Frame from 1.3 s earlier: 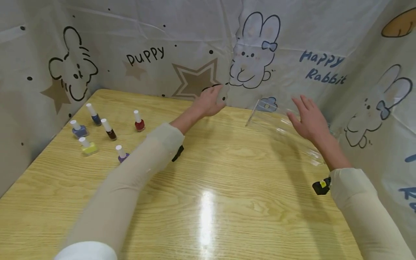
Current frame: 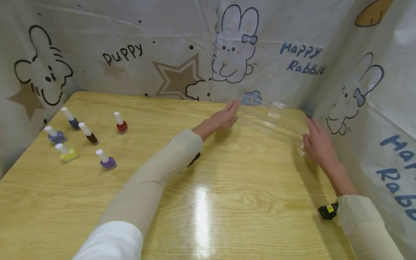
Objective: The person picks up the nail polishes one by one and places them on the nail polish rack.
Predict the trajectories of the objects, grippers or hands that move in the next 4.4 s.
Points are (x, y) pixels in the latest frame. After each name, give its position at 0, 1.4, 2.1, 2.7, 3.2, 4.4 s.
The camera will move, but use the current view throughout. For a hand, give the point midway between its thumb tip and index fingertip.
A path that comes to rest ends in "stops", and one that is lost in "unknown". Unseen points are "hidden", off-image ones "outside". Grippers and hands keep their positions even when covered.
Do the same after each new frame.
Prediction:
clear acrylic nail polish rack: (272, 123) (272, 123) (276, 122) (276, 122) (274, 121) (257, 114)
left hand: (238, 109) (239, 106) (238, 107) (237, 107) (235, 106) (218, 104)
right hand: (304, 126) (313, 137) (313, 134) (311, 135) (309, 135) (295, 127)

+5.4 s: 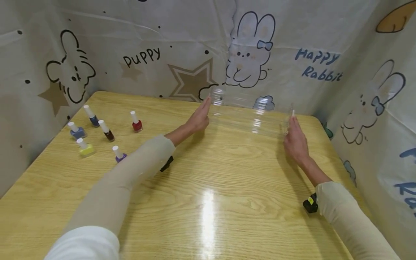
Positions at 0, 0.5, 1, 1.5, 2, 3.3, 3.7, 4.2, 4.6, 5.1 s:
clear acrylic nail polish rack: (250, 116) (238, 114) (227, 113) (220, 115) (219, 115) (216, 115) stops
left hand: (207, 106) (195, 107) (185, 107) (178, 109) (176, 109) (175, 110) (175, 110) (175, 108) (175, 105) (161, 109)
right hand: (288, 124) (277, 122) (266, 121) (259, 121) unknown

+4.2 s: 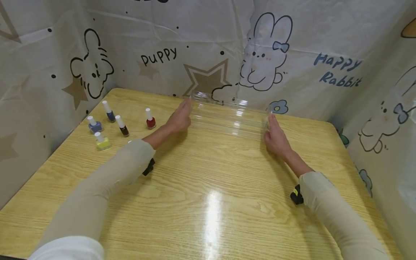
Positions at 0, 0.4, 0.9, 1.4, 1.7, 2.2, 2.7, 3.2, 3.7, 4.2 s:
purple nail polish bottle: (134, 147) (134, 147) (134, 147) (134, 147) (134, 147) (134, 147) (136, 151) (138, 151) (159, 132) (188, 109)
left hand: (188, 108) (189, 104) (176, 108) (151, 119) (143, 128) (137, 145) (140, 154) (140, 154) (159, 136) (188, 112)

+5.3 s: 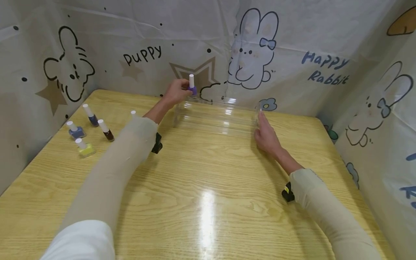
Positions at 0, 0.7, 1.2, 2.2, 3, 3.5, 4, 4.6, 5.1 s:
left hand: (192, 90) (194, 92) (195, 94) (194, 94) (188, 89) (180, 94) (165, 100) (143, 121) (138, 130)

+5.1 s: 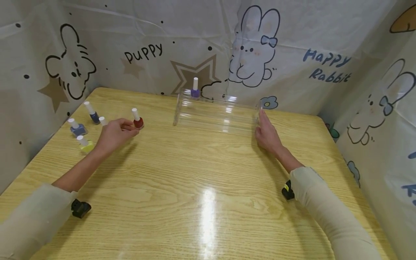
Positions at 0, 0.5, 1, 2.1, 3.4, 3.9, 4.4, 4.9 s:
red nail polish bottle: (138, 120) (138, 120) (138, 120) (138, 118) (160, 107) (177, 99) (194, 93) (210, 91)
left hand: (139, 128) (139, 127) (138, 125) (142, 122) (162, 112) (178, 104) (193, 98) (208, 95)

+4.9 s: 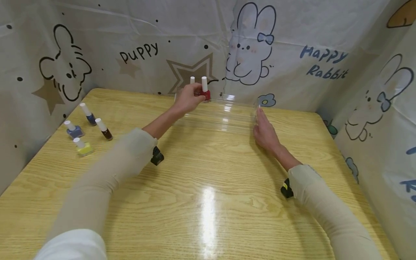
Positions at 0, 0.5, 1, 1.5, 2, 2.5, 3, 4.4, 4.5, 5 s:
red nail polish bottle: (205, 90) (215, 88) (212, 88) (215, 89) stops
left hand: (205, 94) (214, 92) (213, 92) (216, 93) (217, 96) (218, 95) (218, 95) (210, 93) (208, 94) (194, 102)

